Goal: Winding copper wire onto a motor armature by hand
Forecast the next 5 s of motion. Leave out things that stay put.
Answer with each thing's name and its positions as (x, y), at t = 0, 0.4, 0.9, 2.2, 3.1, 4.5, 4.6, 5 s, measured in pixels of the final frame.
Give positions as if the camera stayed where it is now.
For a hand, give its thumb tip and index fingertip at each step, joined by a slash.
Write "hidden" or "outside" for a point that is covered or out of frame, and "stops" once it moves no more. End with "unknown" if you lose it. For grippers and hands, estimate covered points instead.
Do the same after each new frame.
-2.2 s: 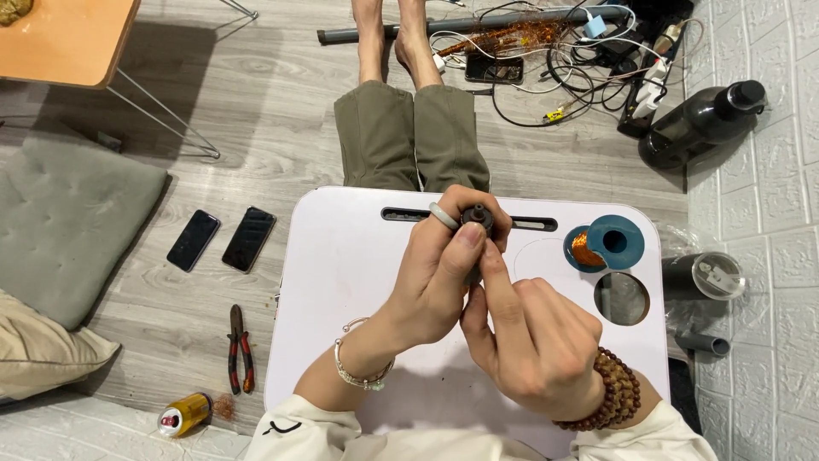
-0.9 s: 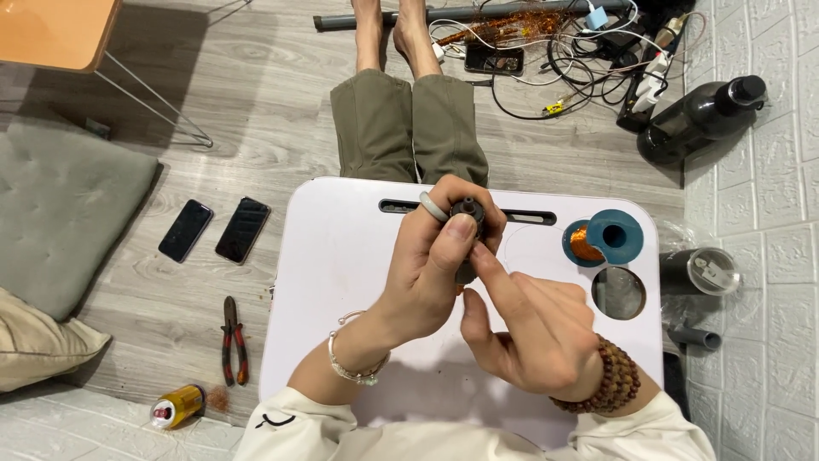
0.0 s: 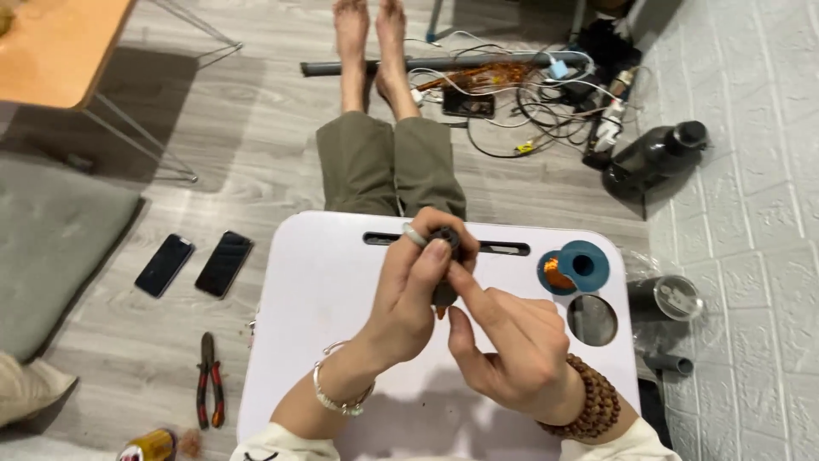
dark metal motor armature: (444, 270) (438, 270) (439, 274) (444, 267) (424, 265) (387, 265) stops
left hand: (442, 249)/(469, 244) (436, 253)/(464, 252) (433, 248)/(465, 253) (439, 252)/(472, 240) (418, 239)/(440, 228) (375, 243)/(392, 223) (370, 242)/(390, 226) (376, 239)/(396, 235)
right hand: (455, 309)/(454, 265) (452, 313)/(446, 269) (459, 309)/(447, 262) (456, 306)/(456, 255) (455, 300)/(450, 289) (440, 299)/(439, 318) (436, 302)/(437, 320) (433, 311)/(432, 326)

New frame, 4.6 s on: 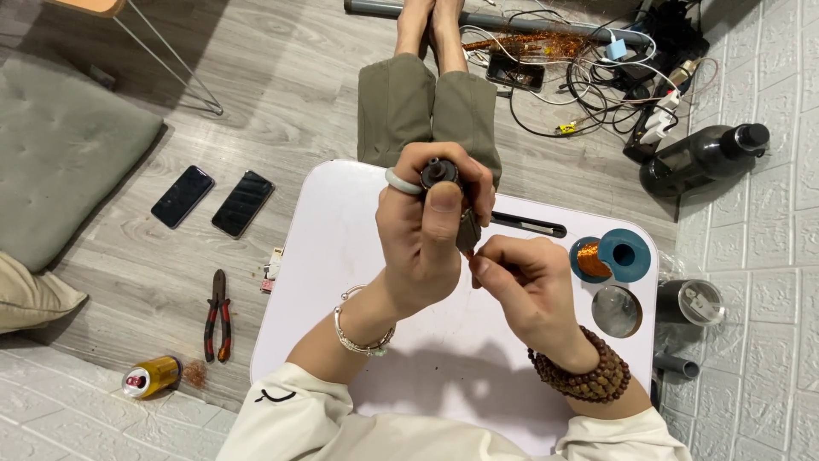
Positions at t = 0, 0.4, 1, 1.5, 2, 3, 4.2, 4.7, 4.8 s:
dark metal motor armature: (462, 213) (459, 217) (467, 216) (488, 221) (524, 244) (544, 242) (533, 248) (528, 246) (526, 246)
thin copper wire strand: (472, 259) (467, 262) (485, 249) (503, 236) (589, 182) (618, 197) (571, 242) (555, 252) (551, 252)
left hand: (450, 185)/(468, 172) (452, 184)/(472, 184) (463, 187)/(480, 184) (484, 186)/(501, 186) (548, 214)/(544, 239) (557, 251)/(584, 243) (541, 267)/(564, 251) (535, 263)/(558, 247) (534, 263)/(557, 248)
right hand: (481, 266)/(478, 284) (476, 274)/(474, 289) (494, 277)/(503, 219) (507, 251)/(510, 239) (601, 172)/(607, 171) (646, 170)/(654, 174) (559, 265)/(571, 256) (554, 262)/(568, 257) (552, 264)/(565, 258)

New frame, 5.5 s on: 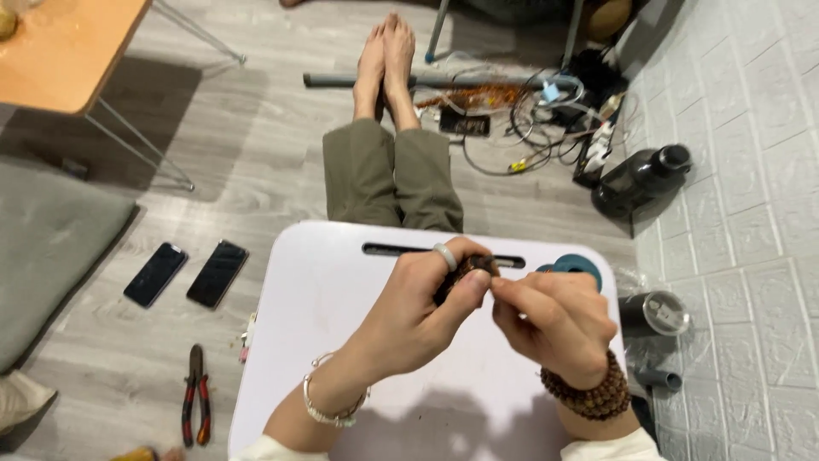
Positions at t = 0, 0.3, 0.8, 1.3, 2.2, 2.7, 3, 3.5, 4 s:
dark metal motor armature: (462, 274) (463, 269) (460, 268) (455, 265) (462, 281) (459, 277) (452, 282) (440, 280) (457, 282)
thin copper wire strand: hidden hidden hidden hidden (487, 270) (485, 279) (469, 287) (489, 262) (473, 283)
left hand: (478, 281)/(494, 278) (467, 265)/(485, 267) (457, 249)/(481, 239) (454, 251)/(477, 243) (459, 265)/(488, 264) (458, 278)/(481, 264) (448, 281)/(469, 272) (438, 286)/(458, 276) (456, 278)/(476, 272)
right hand: (496, 282)/(497, 283) (486, 282)/(487, 275) (478, 294)/(474, 276) (464, 290)/(472, 273) (496, 280)/(507, 266) (497, 288)/(500, 278) (488, 291)/(482, 284) (459, 305)/(458, 294) (479, 295)/(484, 281)

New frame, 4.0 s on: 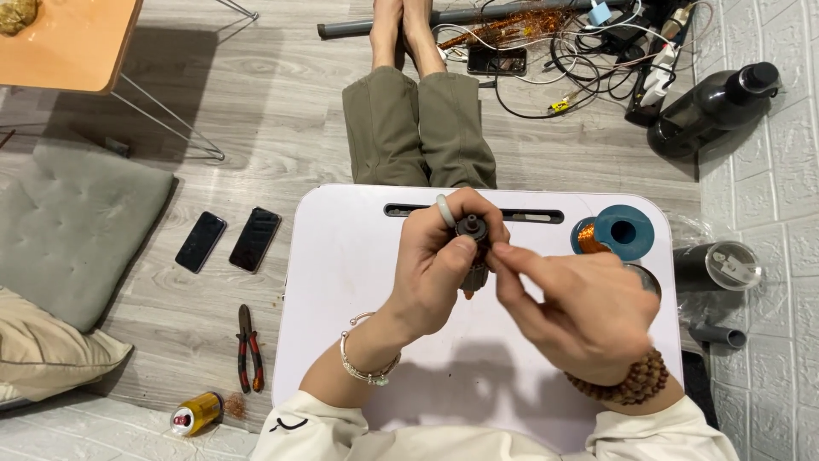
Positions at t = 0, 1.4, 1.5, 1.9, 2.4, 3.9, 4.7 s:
dark metal motor armature: (473, 251) (459, 251) (456, 250) (468, 252) (476, 256) (455, 299) (460, 290)
thin copper wire strand: (493, 250) (508, 254) (509, 255) (512, 246) (508, 244) (485, 239) (490, 242)
left hand: (471, 246)/(496, 238) (458, 253)/(472, 227) (458, 253)/(468, 224) (474, 264)/(481, 217) (489, 270)/(495, 214) (450, 291)/(480, 260) (461, 285)/(480, 253)
right hand: (501, 263)/(504, 248) (484, 281)/(478, 268) (480, 283)/(475, 271) (497, 270)/(502, 258) (512, 258)/(518, 250) (488, 258)/(486, 253) (497, 261)/(496, 256)

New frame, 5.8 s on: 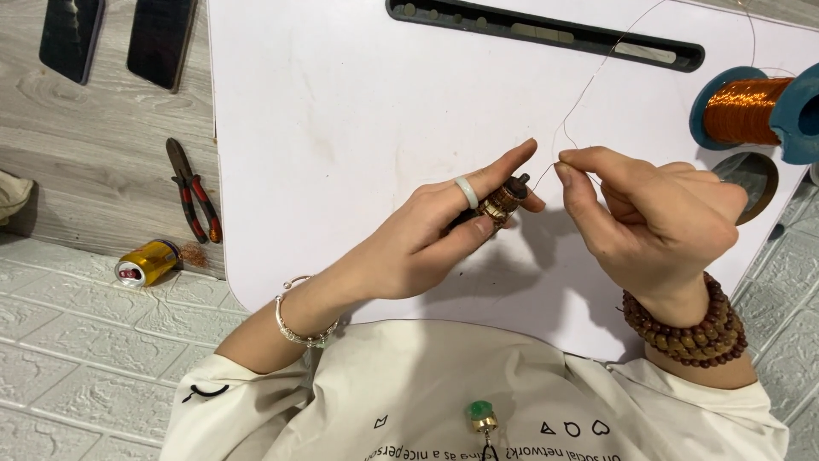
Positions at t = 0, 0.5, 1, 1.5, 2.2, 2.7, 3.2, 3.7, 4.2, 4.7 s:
dark metal motor armature: (489, 216) (488, 218) (458, 181) (465, 182) (450, 181) (442, 172) (437, 172) (434, 181) stops
thin copper wire strand: (558, 147) (559, 152) (558, 210) (581, 162) (522, 218) (507, 234) (505, 258) (512, 249) (526, 239) (525, 237)
left hand: (486, 224)/(531, 146) (494, 209)/(526, 136) (466, 166)/(475, 86) (474, 171)/(476, 85) (454, 154)/(457, 78) (436, 145)/(442, 70) (428, 145)/(433, 72) (426, 142)/(450, 96) (421, 140)/(445, 113) (417, 137)/(441, 116)
right hand: (568, 161)/(576, 155) (575, 151)/(584, 150) (567, 265)/(563, 255) (471, 244)/(497, 181) (473, 246)/(471, 242) (444, 270)/(436, 261) (517, 287)/(513, 281) (529, 272)/(522, 265) (489, 292)/(489, 239) (463, 251)/(457, 245)

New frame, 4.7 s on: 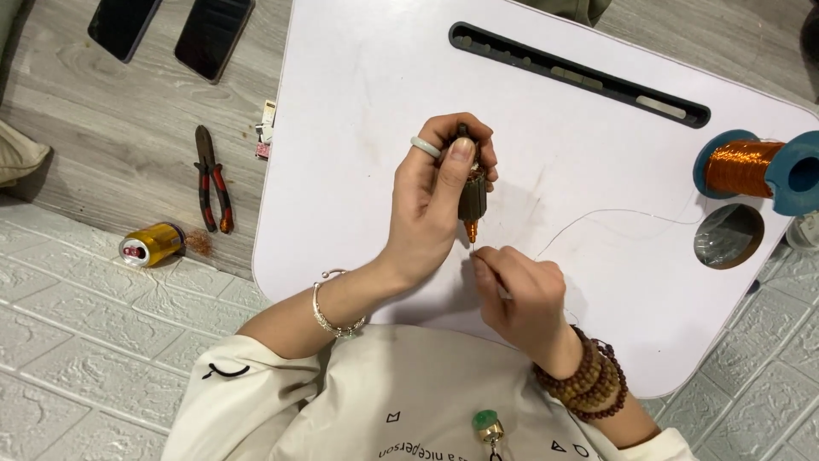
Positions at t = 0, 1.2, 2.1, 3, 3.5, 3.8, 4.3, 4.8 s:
dark metal motor armature: (471, 187) (576, 227) (569, 208) (578, 215) (575, 229) (578, 249) (578, 260) (589, 263)
thin copper wire strand: (544, 250) hidden (696, 226) (716, 192) (608, 219) (610, 240) (610, 252) (624, 245)
left hand: (467, 148)/(488, 133) (569, 155)/(598, 127) (615, 135)/(653, 122) (622, 130)/(667, 120) (600, 160)/(682, 148) (584, 224)/(684, 189) (605, 222)/(664, 220) (605, 228)/(691, 217)
right hand: (479, 260)/(473, 254) (525, 214)/(522, 214) (588, 269)/(575, 272) (606, 213)/(586, 216) (609, 214)/(618, 218) (614, 234)/(621, 240) (605, 244)/(613, 251) (626, 238)/(642, 244)

